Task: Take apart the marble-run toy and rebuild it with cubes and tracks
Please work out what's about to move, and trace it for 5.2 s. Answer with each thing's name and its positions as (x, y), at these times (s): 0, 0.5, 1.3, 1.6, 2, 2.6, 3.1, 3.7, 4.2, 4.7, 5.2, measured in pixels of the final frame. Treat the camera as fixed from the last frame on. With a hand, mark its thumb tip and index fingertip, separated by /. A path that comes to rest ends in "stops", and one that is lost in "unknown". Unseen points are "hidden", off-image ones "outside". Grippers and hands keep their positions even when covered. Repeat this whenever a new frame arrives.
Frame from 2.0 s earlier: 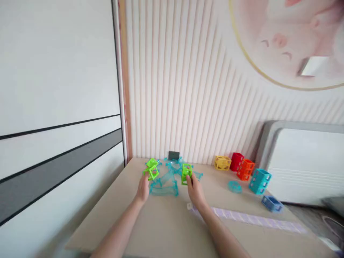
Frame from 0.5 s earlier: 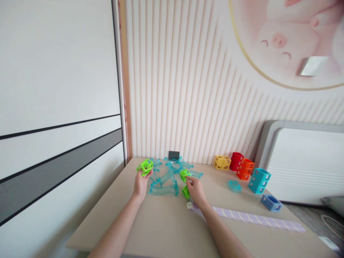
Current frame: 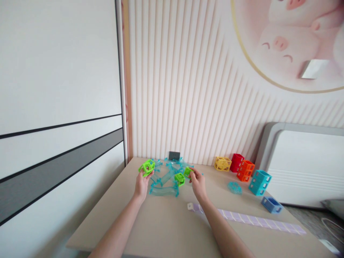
green cube: (149, 166) (150, 168) (155, 174) (155, 175) (144, 173) (145, 178) stops
green cube: (145, 169) (147, 169) (156, 166) (158, 161) (166, 166) (163, 168) stops
green cube: (189, 172) (178, 155) (177, 161) stops
clear teal curved track: (234, 188) (234, 188) (234, 188) (234, 188) (234, 188) (231, 188) (198, 166) hidden hidden hidden hidden
blue cube: (272, 205) (272, 205) (272, 205) (272, 205) (272, 205) (272, 205) (272, 205) (272, 205) (271, 203) (190, 192) (147, 166)
left hand: (144, 168)/(149, 167) (145, 169)/(151, 168) (154, 173)/(155, 170) (154, 173)/(155, 169) (144, 171)/(143, 167) (146, 178)/(143, 172) (147, 178)/(145, 172) (150, 176)/(149, 173) (154, 175)/(154, 173) (169, 193)/(174, 180) (147, 172)/(145, 162)
right hand: (191, 170)/(187, 169) (178, 159)/(175, 156) (158, 163)/(157, 163) (158, 159)/(159, 160) (165, 161)/(167, 159) (223, 179)/(226, 177) (197, 168)/(198, 162) (197, 168)/(197, 163) (271, 204)/(274, 198) (194, 199)/(190, 180) (208, 172)/(207, 161)

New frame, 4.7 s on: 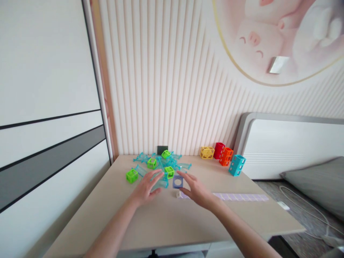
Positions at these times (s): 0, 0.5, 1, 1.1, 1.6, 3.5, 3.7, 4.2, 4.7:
blue cube: (178, 182) (134, 162) (118, 169) stops
teal cube: (235, 171) (235, 171) (233, 170) (231, 171) (177, 155) (141, 160) (140, 161) (137, 162) (137, 162)
teal cube: (237, 166) (237, 166) (235, 165) (234, 165) (185, 156) (168, 170) (167, 171) (164, 176) (138, 188)
teal cube: (239, 159) (239, 159) (238, 159) (237, 159) (193, 156) (176, 174) (176, 175) (174, 178) (185, 156)
left hand: (158, 186)/(163, 173) (135, 168)/(131, 159) (120, 171)/(114, 167) (121, 171)/(116, 167) (134, 167)/(134, 160) (144, 161)/(141, 159) (141, 163)/(138, 163) (166, 182)/(169, 169) (139, 193)/(144, 180)
right hand: (182, 188)/(178, 171) (194, 161)/(193, 152) (234, 163)/(238, 157) (233, 163)/(237, 158) (187, 157)/(191, 159) (167, 176)/(165, 177) (166, 177)/(164, 177) (166, 182)/(162, 184) (181, 160)/(181, 161)

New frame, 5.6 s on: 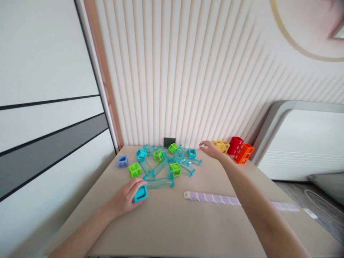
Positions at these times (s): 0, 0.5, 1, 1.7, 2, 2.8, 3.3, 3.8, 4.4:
yellow cube: hidden hidden (211, 148) (175, 182) (172, 168) (172, 173) (174, 167) (157, 158) (158, 166)
yellow cube: (224, 146) (218, 148) (211, 142) (169, 168) (171, 156) (172, 161) (171, 154) hidden hidden
yellow cube: (217, 144) (215, 150) (202, 143) (157, 174) (161, 159) (161, 161) (140, 154) (128, 152) (130, 151)
yellow cube: hidden hidden (203, 150) (162, 190) (163, 171) (162, 174) (144, 165) (138, 164) (140, 164)
left hand: (141, 195)/(146, 184) (143, 200)/(149, 190) (145, 205)/(154, 192) (159, 199)/(159, 168) (159, 177)/(163, 154) (160, 162)/(161, 154) (135, 154)/(143, 154) (124, 154)/(134, 151) (126, 154)/(135, 152)
right hand: (202, 148)/(200, 145) (217, 150)/(218, 146) (209, 149)/(212, 152) (178, 190)/(178, 179) (175, 161)/(175, 152) (177, 162)/(174, 154) (175, 155)/(170, 148) (156, 157)/(153, 149) (156, 165)/(159, 159)

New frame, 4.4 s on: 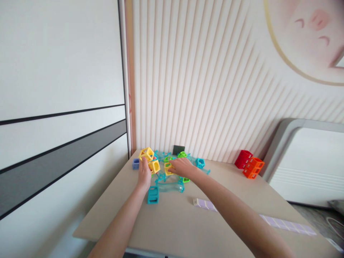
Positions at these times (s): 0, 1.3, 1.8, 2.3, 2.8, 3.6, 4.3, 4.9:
yellow cube: (169, 171) (173, 177) stops
yellow cube: (147, 154) (155, 156) (155, 159) (158, 157) (171, 147) (169, 151) stops
yellow cube: (155, 166) (158, 170) (158, 170) (159, 171) (144, 165) hidden hidden hidden
orange cube: (250, 173) (250, 173) (250, 173) (250, 173) (250, 173) (250, 173) (241, 166) (180, 162)
orange cube: (254, 168) (254, 168) (254, 168) (254, 168) (254, 168) (254, 168) (245, 162) (190, 167)
orange cube: (257, 163) (257, 163) (257, 163) (257, 163) (257, 163) (257, 163) (231, 167) (200, 171)
left hand: (144, 156)/(150, 155) (154, 157)/(154, 152) (156, 157)/(156, 155) (156, 158)/(154, 152) (142, 158)/(143, 155) (139, 171)/(139, 174) (143, 173)/(141, 174) (142, 172)/(143, 172)
right hand: (168, 170)/(170, 164) (194, 151)/(196, 148) (195, 152)/(193, 146) (161, 156)/(161, 150) (169, 148)/(172, 144) (201, 146)/(200, 146) (242, 163)/(248, 160) (193, 172)/(192, 169)

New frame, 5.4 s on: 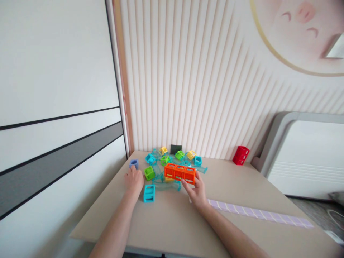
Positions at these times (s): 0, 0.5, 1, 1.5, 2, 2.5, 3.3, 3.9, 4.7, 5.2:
orange cube: (170, 171) (172, 167) (165, 171) (163, 173) (160, 172) (150, 166) (155, 168) (161, 173) (143, 149) (146, 150)
orange cube: (180, 173) (182, 171) (176, 175) (174, 173) (174, 176) (163, 163) (167, 167) (174, 175) (186, 182) (184, 184)
orange cube: (190, 176) (192, 175) (187, 179) (187, 177) (184, 185) (192, 170) (201, 169) stops
left hand: (140, 173)/(139, 175) (143, 167)/(139, 169) (166, 177)/(167, 172) (168, 179)/(171, 175) (166, 178)/(167, 176) (158, 169)/(157, 168) (161, 171)/(161, 169) (166, 179)/(168, 175) (147, 151)/(146, 150) (149, 155)/(149, 152)
right hand: (183, 179)/(182, 176) (185, 178)/(183, 175) (179, 186)/(177, 178) (179, 181)/(176, 177) (178, 186)/(179, 177) (187, 174)/(186, 171) (200, 170)/(200, 171) (177, 189)/(175, 174) (191, 186)/(184, 180) (204, 170)/(200, 168)

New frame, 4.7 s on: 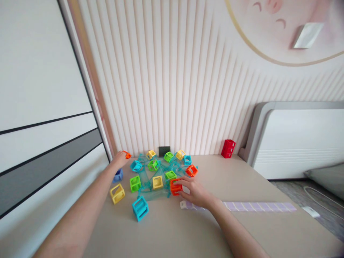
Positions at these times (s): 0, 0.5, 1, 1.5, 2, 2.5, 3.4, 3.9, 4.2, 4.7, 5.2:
red cube: (226, 153) (226, 153) (225, 153) (205, 148) (151, 171) (156, 176) (145, 165) (148, 168) (149, 169) (151, 172) (151, 172)
red cube: (228, 148) (228, 148) (227, 148) (210, 145) (161, 168) (166, 172) (170, 170) (167, 174) (159, 177) (130, 168) (131, 171)
red cube: (230, 143) (230, 143) (228, 142) (215, 141) (173, 166) (178, 176) (181, 174) (179, 176) (176, 176) (174, 160) (170, 161)
left hand: (132, 158)/(131, 156) (136, 160)/(135, 158) (132, 160)/(128, 163) (150, 159)/(151, 157) (159, 175)/(150, 158) (163, 180)/(161, 166) (147, 169)/(150, 159) (162, 181)/(162, 163) (159, 181)/(163, 169) (131, 168)/(131, 165) (133, 171)/(131, 165)
right hand: (180, 191)/(173, 185) (193, 171)/(188, 169) (228, 146)/(226, 141) (212, 146)/(211, 139) (177, 174)/(183, 164) (171, 178)/(178, 165) (175, 177)/(177, 168) (172, 180)/(174, 172) (171, 184)/(168, 176) (176, 161)/(171, 152) (179, 167)/(173, 162)

